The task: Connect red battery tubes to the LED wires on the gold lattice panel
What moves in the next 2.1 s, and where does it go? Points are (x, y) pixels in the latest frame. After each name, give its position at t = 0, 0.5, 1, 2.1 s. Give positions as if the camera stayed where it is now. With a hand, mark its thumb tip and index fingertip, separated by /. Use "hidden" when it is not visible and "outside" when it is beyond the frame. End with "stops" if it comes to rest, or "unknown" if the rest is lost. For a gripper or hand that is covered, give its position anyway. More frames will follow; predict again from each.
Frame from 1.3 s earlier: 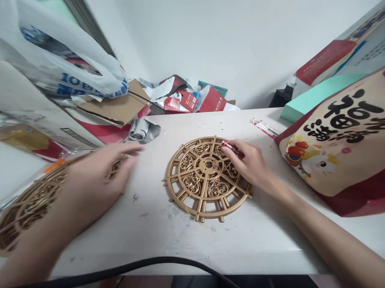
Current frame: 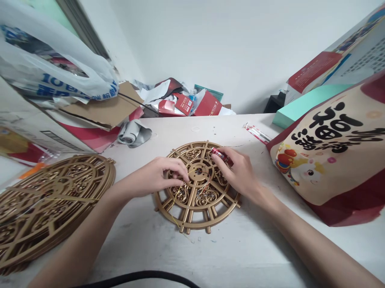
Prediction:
red battery tube: (221, 155) (218, 160) (218, 160) (213, 164)
thin LED wire: (188, 186) (178, 151) (156, 152) (196, 166)
left hand: (186, 183)/(190, 184) (176, 144)/(182, 142) (137, 134)/(150, 138) (197, 168)/(199, 166)
right hand: (215, 157)/(212, 155) (211, 160)/(210, 159) (212, 161)/(209, 158) (202, 168)/(203, 170)

